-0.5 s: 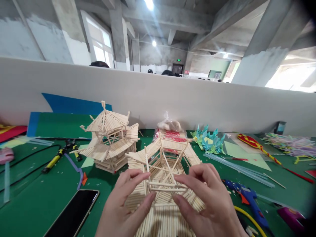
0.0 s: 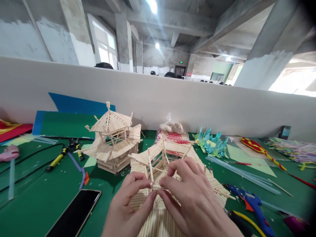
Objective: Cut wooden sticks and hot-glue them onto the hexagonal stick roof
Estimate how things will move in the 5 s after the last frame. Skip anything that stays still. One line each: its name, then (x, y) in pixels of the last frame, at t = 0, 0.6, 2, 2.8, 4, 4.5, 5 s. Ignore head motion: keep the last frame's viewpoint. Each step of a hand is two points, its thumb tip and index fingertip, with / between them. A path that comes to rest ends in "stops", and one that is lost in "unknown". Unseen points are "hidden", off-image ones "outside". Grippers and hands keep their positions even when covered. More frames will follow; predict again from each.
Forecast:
short wooden stick: (158, 185) (157, 186) (167, 187) (159, 186) (173, 186) (171, 183) (171, 183)
left hand: (153, 193)/(155, 188) (154, 192)/(157, 190) (155, 190)/(158, 177) (154, 190)/(156, 192) (160, 189)/(170, 182) unknown
right hand: (164, 189)/(164, 193) (164, 187)/(166, 194) (178, 194)/(173, 183) (169, 188)/(170, 192) (209, 203)/(206, 183) (264, 223)/(262, 209) outside

